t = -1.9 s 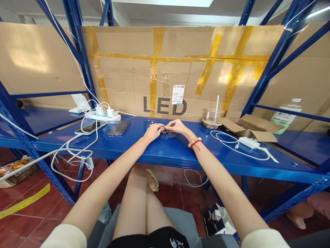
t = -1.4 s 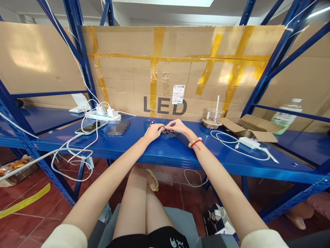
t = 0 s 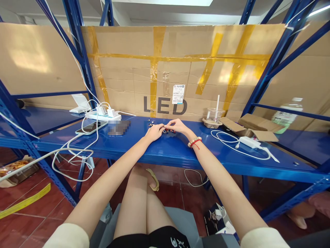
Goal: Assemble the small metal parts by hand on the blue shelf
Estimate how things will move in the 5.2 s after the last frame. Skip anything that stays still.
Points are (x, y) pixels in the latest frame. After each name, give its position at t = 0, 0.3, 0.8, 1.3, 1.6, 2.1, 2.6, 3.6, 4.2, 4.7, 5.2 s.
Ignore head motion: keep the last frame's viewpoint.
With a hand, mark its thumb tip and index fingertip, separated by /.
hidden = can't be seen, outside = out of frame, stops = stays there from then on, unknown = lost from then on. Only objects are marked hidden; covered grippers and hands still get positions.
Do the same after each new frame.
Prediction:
left hand: (165, 127)/(166, 130) (165, 126)/(166, 128) (164, 125)/(167, 124) (163, 124)/(165, 123) (162, 124)/(165, 123) (163, 125)/(165, 124) (164, 125)/(166, 126) stops
right hand: (164, 127)/(166, 129) (165, 125)/(166, 127) (165, 124)/(168, 128) (164, 124)/(165, 124) (165, 123)/(164, 121) (165, 125)/(165, 123) (165, 126)/(166, 126) (164, 128)/(168, 129) stops

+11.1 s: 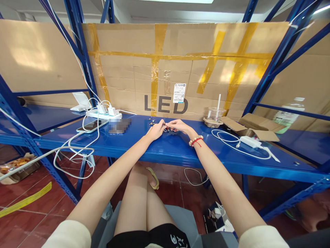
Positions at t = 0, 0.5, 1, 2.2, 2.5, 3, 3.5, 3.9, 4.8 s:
right hand: (165, 125)/(166, 128) (165, 125)/(167, 128) (163, 124)/(166, 128) (166, 128)/(168, 129) (164, 128)/(168, 129) (165, 125)/(165, 127) (165, 123)/(164, 121) stops

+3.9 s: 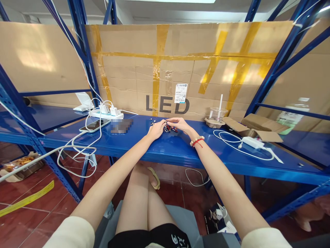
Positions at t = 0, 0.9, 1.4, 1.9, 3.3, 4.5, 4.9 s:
right hand: (167, 123)/(165, 121) (167, 125)/(166, 122) (167, 125)/(166, 123) (167, 124)/(166, 123) (166, 127)/(169, 128) (164, 123)/(169, 128) (166, 121)/(166, 121)

